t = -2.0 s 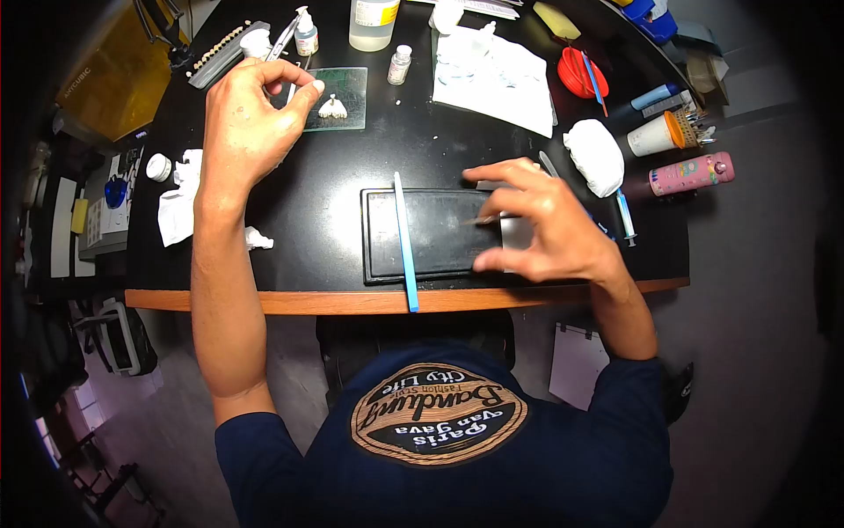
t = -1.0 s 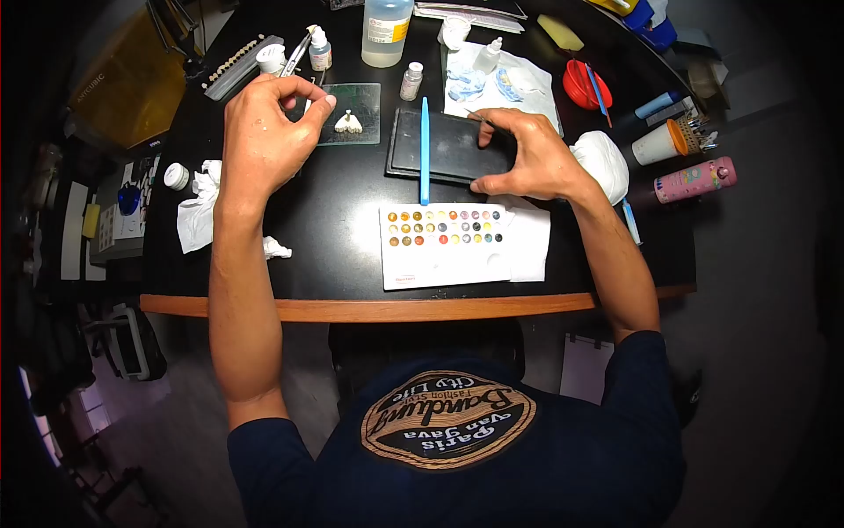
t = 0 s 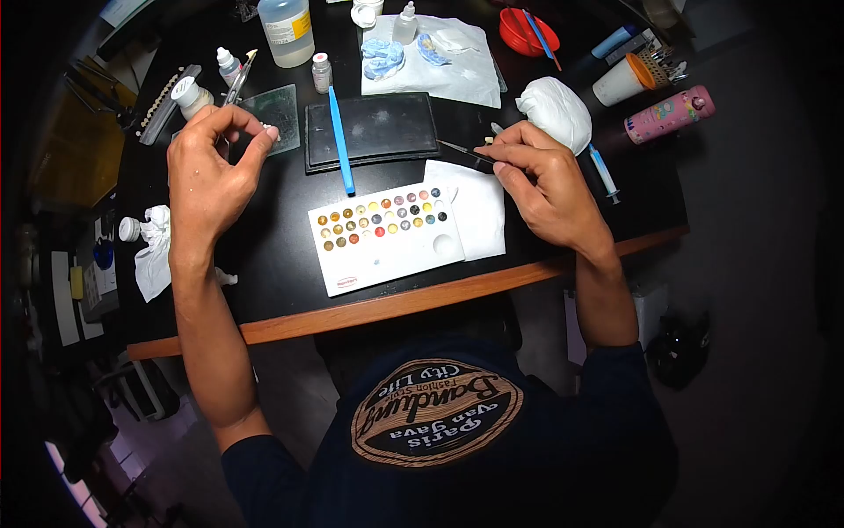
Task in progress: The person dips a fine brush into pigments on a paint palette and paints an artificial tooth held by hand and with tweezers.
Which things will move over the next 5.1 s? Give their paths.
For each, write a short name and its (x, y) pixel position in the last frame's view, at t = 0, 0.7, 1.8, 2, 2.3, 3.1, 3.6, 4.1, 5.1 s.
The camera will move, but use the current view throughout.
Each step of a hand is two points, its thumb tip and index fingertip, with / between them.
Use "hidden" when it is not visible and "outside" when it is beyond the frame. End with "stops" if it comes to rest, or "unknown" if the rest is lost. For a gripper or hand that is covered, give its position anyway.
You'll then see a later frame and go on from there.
fine black paintbrush: (493, 161) (526, 230) (521, 260) (521, 260) (526, 260) (518, 249) (511, 236) (520, 253) (518, 268)
metal tweezers: (236, 87) (255, 106) (252, 102) (253, 102) (254, 102) (263, 102) stops
artificial tooth: (252, 54) (280, 61) (275, 63) (274, 60) (275, 62) (290, 67) stops
right hand: (503, 166)/(485, 157) (500, 225)/(503, 202) (503, 250)/(502, 236) (504, 250)/(506, 237) (510, 242)/(514, 243) (495, 239)/(496, 235) (482, 221)/(478, 212) (504, 242)/(507, 231) (510, 263)/(508, 254)

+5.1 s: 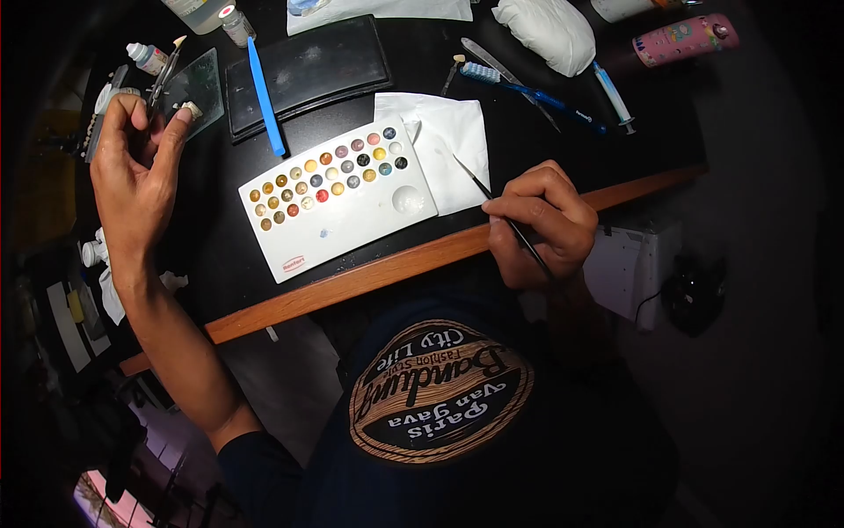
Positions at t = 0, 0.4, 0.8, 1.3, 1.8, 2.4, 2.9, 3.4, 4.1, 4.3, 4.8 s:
fine black paintbrush: (508, 222) (504, 190) (512, 192) (508, 235) (504, 228) (535, 235) (501, 222) (508, 222) (511, 223) (514, 220) (517, 214)
metal tweezers: (158, 90) (157, 88) (156, 89) (159, 88) (158, 89) (161, 90) (192, 82) stops
artificial tooth: (179, 41) (178, 41) (175, 40) (180, 40) (180, 41) (186, 42) (219, 47) (219, 51) stops
left hand: (182, 110)/(150, 132) (181, 110)/(149, 132) (179, 111)/(146, 134) (180, 112)/(151, 131) (180, 109)/(151, 129) (182, 108)/(152, 123) (185, 89)/(190, 84) (184, 95)/(189, 98) (186, 95)/(191, 81) stops
right hand: (498, 215)/(493, 205) (463, 179)/(464, 170) (470, 182)/(471, 172) (485, 219)/(493, 216) (485, 218)/(488, 208) (508, 222)/(508, 216) (459, 210)/(461, 202) (461, 210)/(461, 210) (461, 212)/(461, 212) (461, 210)/(461, 210) (478, 203)/(469, 204)

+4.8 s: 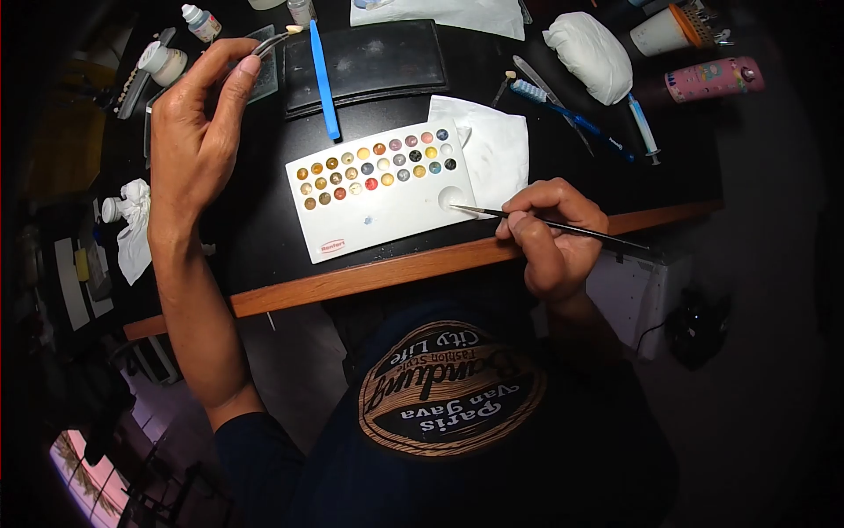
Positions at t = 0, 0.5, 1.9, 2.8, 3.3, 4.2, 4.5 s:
fine black paintbrush: (554, 226) (575, 214) (530, 164) stops
metal tweezers: (264, 48) (260, 49) (365, 72) stops
artificial tooth: (294, 29) (293, 47) (393, 89) stops
left hand: (254, 62)/(259, 55) (258, 55)/(278, 46) (355, 80)/(382, 51) stops
right hand: (519, 212)/(511, 211) (540, 208)/(521, 198) (435, 123)/(467, 114) stops

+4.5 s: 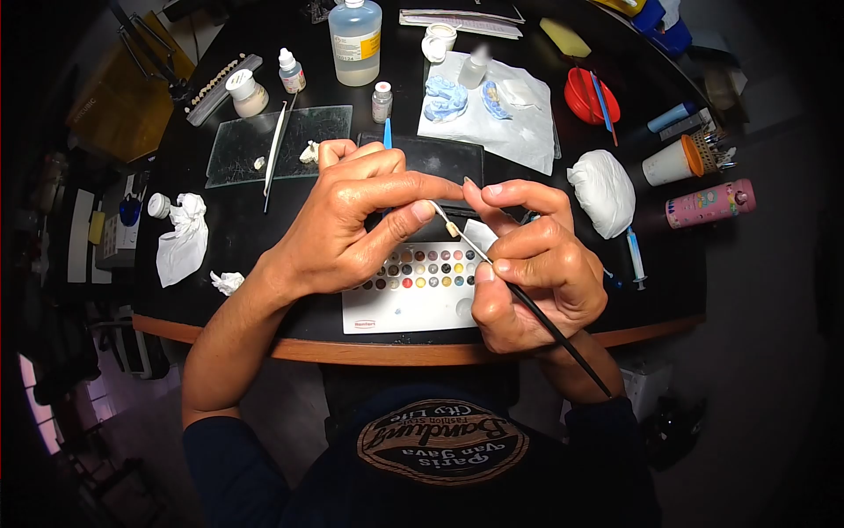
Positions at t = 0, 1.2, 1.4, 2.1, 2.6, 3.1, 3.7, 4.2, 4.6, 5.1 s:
right hand: (477, 262)/(502, 269) (486, 275)/(507, 278) (478, 275)/(505, 282) (482, 272)/(507, 281) (484, 273)/(507, 281) (490, 273)/(510, 275) (481, 270)/(507, 279) (481, 267)/(505, 274) (492, 274)/(507, 276) (480, 264)/(501, 274)

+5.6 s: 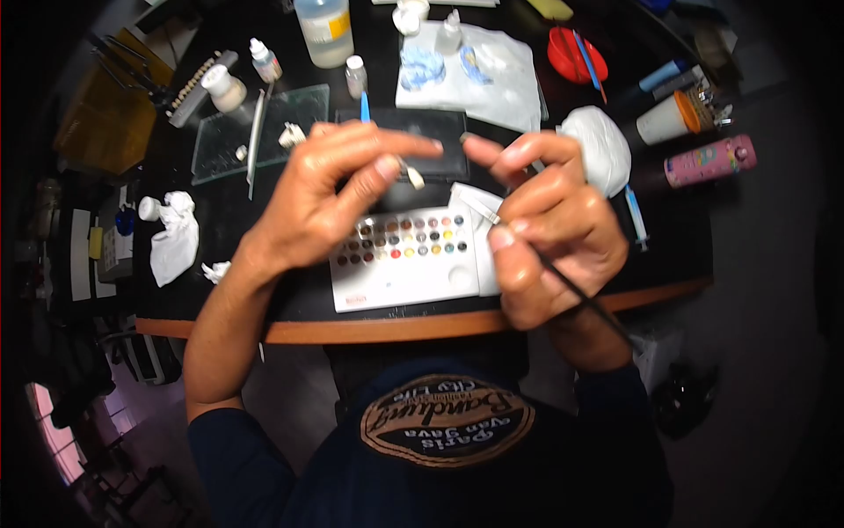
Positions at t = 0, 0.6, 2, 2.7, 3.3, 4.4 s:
fine black paintbrush: (557, 273) (533, 310) (520, 230) (521, 236) (516, 235) (513, 248)
metal tweezers: (401, 164) (390, 135) (424, 173) stops
artificial tooth: (415, 178) (408, 137) (443, 182) stops
left hand: (401, 164)/(426, 152) (381, 139)/(400, 124) (392, 180)/(418, 155) (392, 182)/(417, 159) (393, 187)/(411, 170) (392, 182)/(412, 166)
right hand: (502, 226)/(522, 225) (486, 292)/(498, 297) (474, 206)/(486, 203) (468, 210)/(485, 209) (473, 205)/(485, 205) (467, 209)/(477, 211)

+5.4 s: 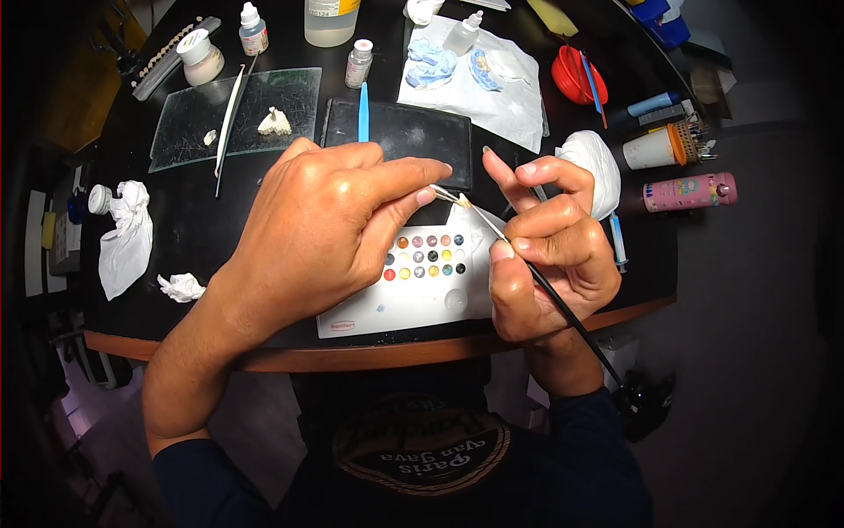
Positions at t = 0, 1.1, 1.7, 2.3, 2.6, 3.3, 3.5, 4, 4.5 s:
fine black paintbrush: (549, 289) (554, 305) (553, 310) (550, 309) (546, 308) (550, 315) (551, 317) (555, 313) (602, 243)
metal tweezers: (443, 191) (441, 188) (443, 195) (443, 194) (444, 196) (446, 196) (447, 197) (447, 197) (248, 54)
artificial tooth: (463, 201) (458, 208) (460, 216) (460, 217) (461, 218) (463, 218) (464, 219) (464, 217) (291, 18)
left hand: (407, 196)/(434, 175) (421, 192)/(440, 182) (422, 197)/(440, 190) (420, 197)/(438, 190) (421, 198)/(439, 190) (421, 200)/(439, 192) (424, 201)/(440, 192) (425, 198)/(439, 188) (261, 52)/(274, 43)
right hand: (501, 243)/(518, 248) (515, 269)/(533, 276) (512, 272)/(531, 281) (507, 269)/(525, 278) (501, 267)/(519, 274) (506, 277)/(527, 288) (510, 277)/(528, 286) (521, 274)/(539, 281) (583, 187)/(598, 174)

